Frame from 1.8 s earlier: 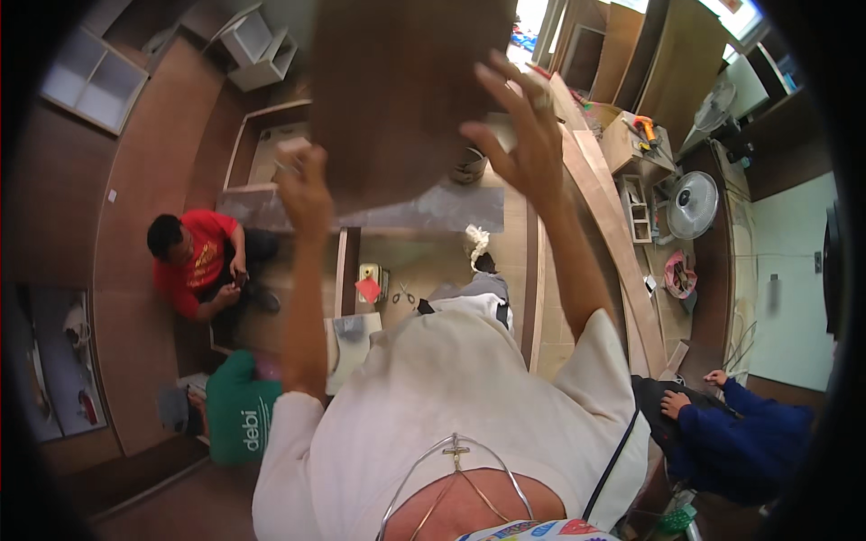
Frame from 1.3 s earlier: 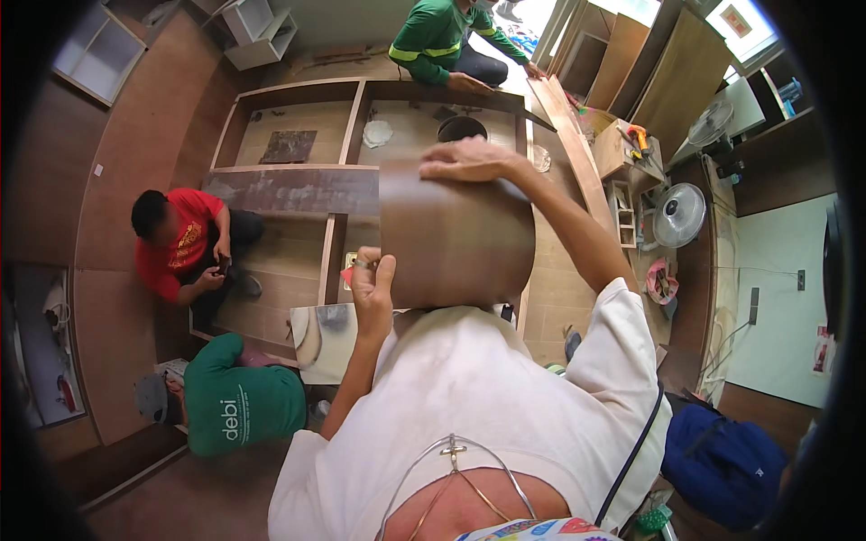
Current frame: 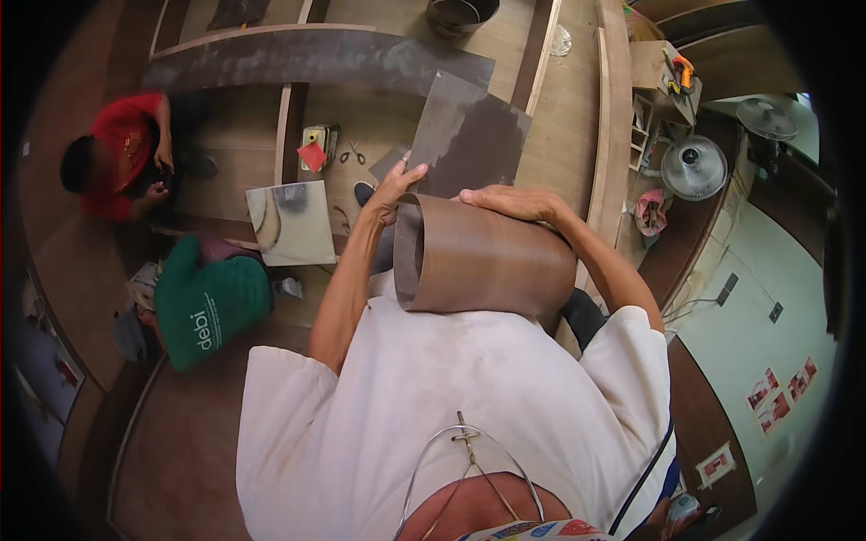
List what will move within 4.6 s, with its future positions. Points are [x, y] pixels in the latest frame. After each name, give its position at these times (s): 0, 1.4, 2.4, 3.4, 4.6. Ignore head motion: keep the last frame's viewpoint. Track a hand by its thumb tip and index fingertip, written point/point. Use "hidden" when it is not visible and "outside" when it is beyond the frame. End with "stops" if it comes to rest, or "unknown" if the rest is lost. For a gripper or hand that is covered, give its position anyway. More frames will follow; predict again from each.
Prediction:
long curled brown laminate strip: [487, 257] [470, 233] [462, 96] outside [468, 103]
small brown laminate piece: [468, 135] [492, 137] hidden hidden hidden
left hand: [423, 168]/[421, 158] [408, 161]/[420, 148] [452, 34]/[461, 24] outside [480, 83]/[469, 85]
right hand: [461, 195]/[454, 212] [561, 120]/[569, 114] [496, 59]/[501, 51] outside [446, 79]/[458, 79]

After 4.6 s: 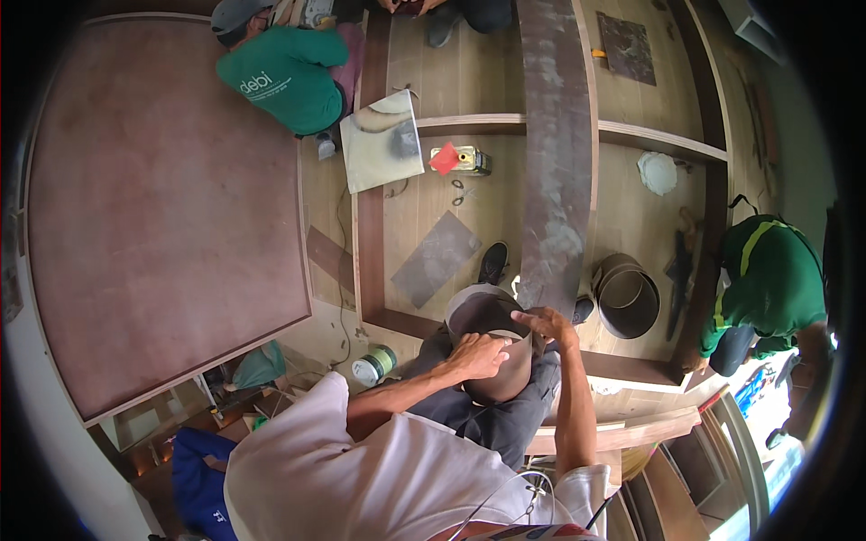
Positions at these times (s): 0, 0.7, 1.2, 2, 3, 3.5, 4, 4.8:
long curled brown laminate strip: [490, 341] [491, 337] [482, 328] [533, 392] [500, 458] [477, 474] [499, 469] [469, 501]
small brown laminate piece: hidden hidden hidden [495, 312] [539, 361] [559, 389] [529, 502] [522, 502]
left hand: [505, 357]/[507, 343] [491, 352]/[486, 338] [476, 378]/[468, 375] [455, 412]/[471, 395] [512, 354]/[508, 342] [530, 372]/[547, 353] [480, 447]/[497, 466] [461, 444]/[482, 473]
right hand: [517, 316]/[525, 320] [543, 300]/[547, 302] [534, 275]/[545, 250] [530, 351]/[556, 271] [514, 418]/[514, 414] [502, 464]/[503, 437] [539, 455]/[553, 433] [565, 527]/[588, 526]

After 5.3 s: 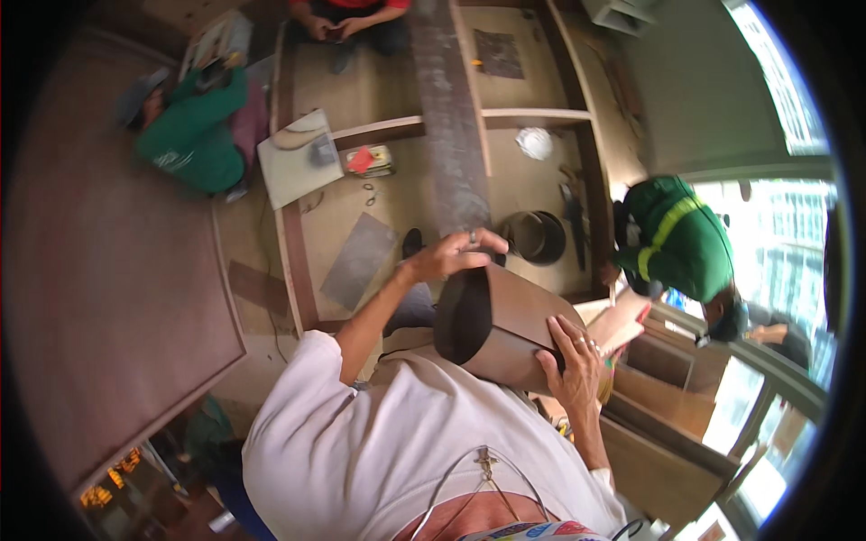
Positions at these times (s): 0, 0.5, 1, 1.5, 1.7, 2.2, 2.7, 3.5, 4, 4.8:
long curled brown laminate strip: [501, 335] [509, 288] [509, 327] [493, 312] [492, 307] [483, 303] [484, 301] [504, 225] [477, 278] [471, 304]
small brown laminate piece: [530, 308] [511, 272] [513, 280] [494, 263] [489, 259] [486, 252] [487, 257] [479, 268] [489, 275] [471, 289]
left hand: [483, 260]/[495, 255] [487, 288]/[474, 280] [486, 286]/[486, 272] [463, 275]/[466, 268] [457, 266]/[459, 257] [448, 272]/[452, 261] [487, 294]/[507, 251] [479, 202]/[483, 196] [475, 264]/[492, 246] [489, 310]/[501, 296]
right hand: [539, 353]/[555, 322] [524, 334]/[535, 307] [581, 282]/[568, 277] [534, 274]/[532, 262] [531, 262]/[524, 255] [523, 276]/[518, 265] [509, 273]/[501, 272] [507, 272]/[505, 274] [495, 271]/[492, 275] [501, 280]/[494, 283]

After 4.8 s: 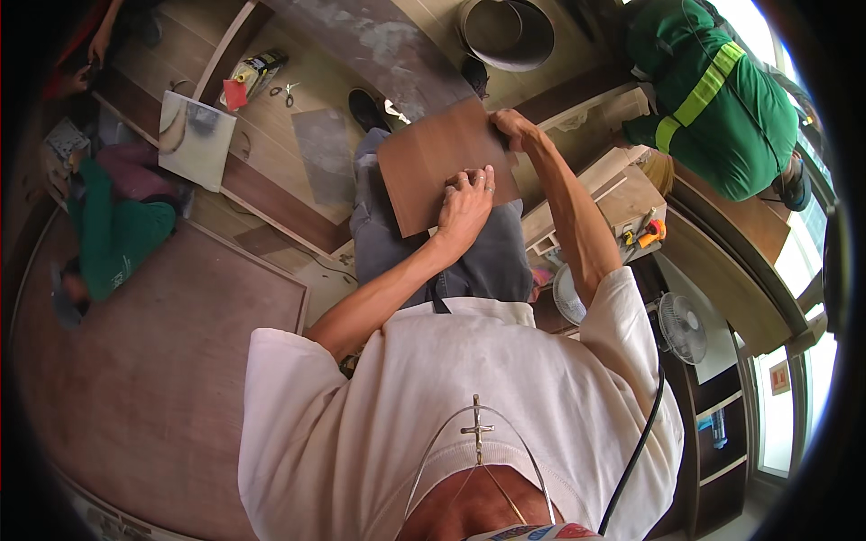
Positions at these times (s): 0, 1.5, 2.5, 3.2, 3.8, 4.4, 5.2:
long curled brown laminate strip: [453, 183] [407, 208] [413, 222] [416, 244] [406, 244] [402, 233] [414, 241]
small brown laminate piece: [444, 162] [405, 115] [414, 145] [416, 189] [422, 188] [413, 182] [409, 200]
left hand: [476, 195]/[484, 167] [403, 103]/[410, 91] [430, 131]/[433, 130] [433, 186]/[428, 157] [437, 179]/[423, 151] [431, 173]/[416, 151] [429, 204]/[415, 159]
right hand: [483, 118]/[475, 125] [404, 198]/[397, 156] [392, 214]/[390, 190] [405, 211]/[405, 184] [406, 208]/[410, 172] [426, 229]/[436, 183] [447, 178]/[440, 175]

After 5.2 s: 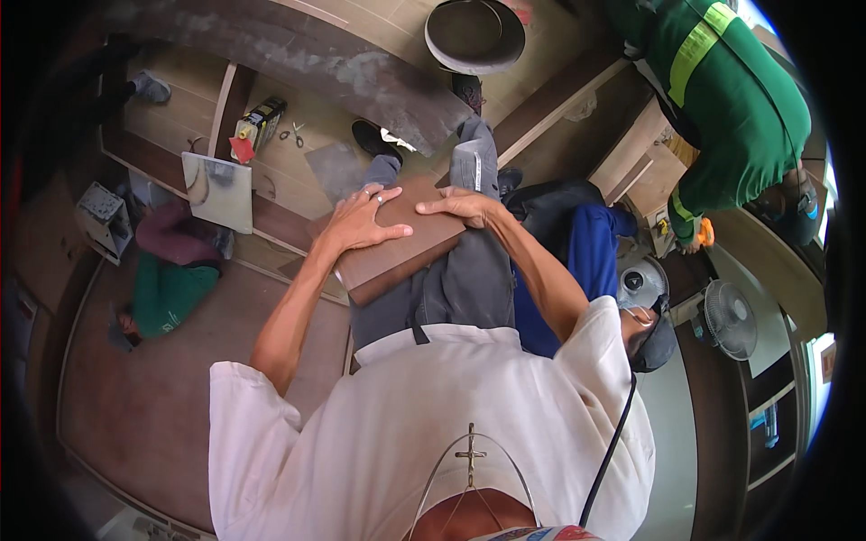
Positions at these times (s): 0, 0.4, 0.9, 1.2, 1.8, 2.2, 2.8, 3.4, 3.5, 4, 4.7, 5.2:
long curled brown laminate strip: [403, 270] [417, 200] [488, 36] [488, 41] [461, 24] [440, 29] [440, 40] [447, 21] [452, 17] [468, 10] [464, 18] [476, 7]
small brown laminate piece: [392, 233] [421, 158] hidden hidden hidden hidden [459, 83] [453, 65] [466, 60] hidden hidden hidden
left hand: [408, 235]/[394, 190] [419, 189]/[409, 128] [474, 82]/[436, 61] [475, 62]/[441, 54] [448, 58]/[454, 57] [425, 65]/[431, 66] [427, 72]/[428, 66] [438, 53]/[407, 45] [439, 47]/[410, 38] [448, 40]/[420, 25] [423, 28]/[404, 22] [436, 20]/[419, 11]
right hand: [423, 205]/[425, 200] [453, 163]/[452, 147] [483, 71]/[483, 66] [485, 86]/[477, 79] [473, 66]/[460, 62] [439, 74]/[436, 71] [503, 41]/[490, 66] [501, 31]/[502, 51] [510, 26]/[513, 46] [503, 18]/[511, 16] [510, 26]/[514, 13] [524, 10]/outside

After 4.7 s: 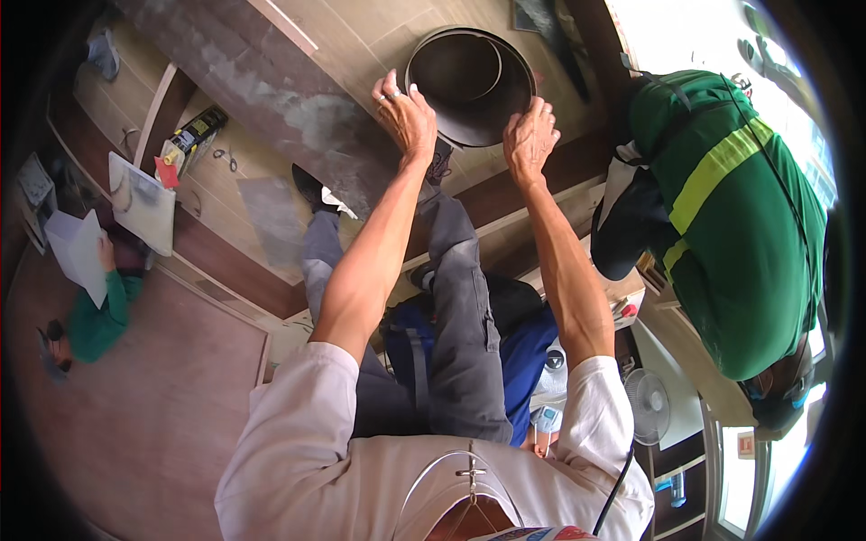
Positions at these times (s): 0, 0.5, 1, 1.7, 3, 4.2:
long curled brown laminate strip: [470, 89] [499, 81] [491, 83] [478, 72] [471, 85] [471, 85]
left hand: [414, 87]/[394, 74] [435, 83]/[419, 64] [436, 63]/[423, 46] [428, 38]/[422, 25] [276, 199]/[261, 186] [282, 261]/[278, 252]
right hand: [521, 116]/[532, 100] [547, 104]/[556, 89] [543, 90]/[556, 78] [501, 36]/[502, 33] [415, 207]/[398, 189] [301, 201]/[295, 189]

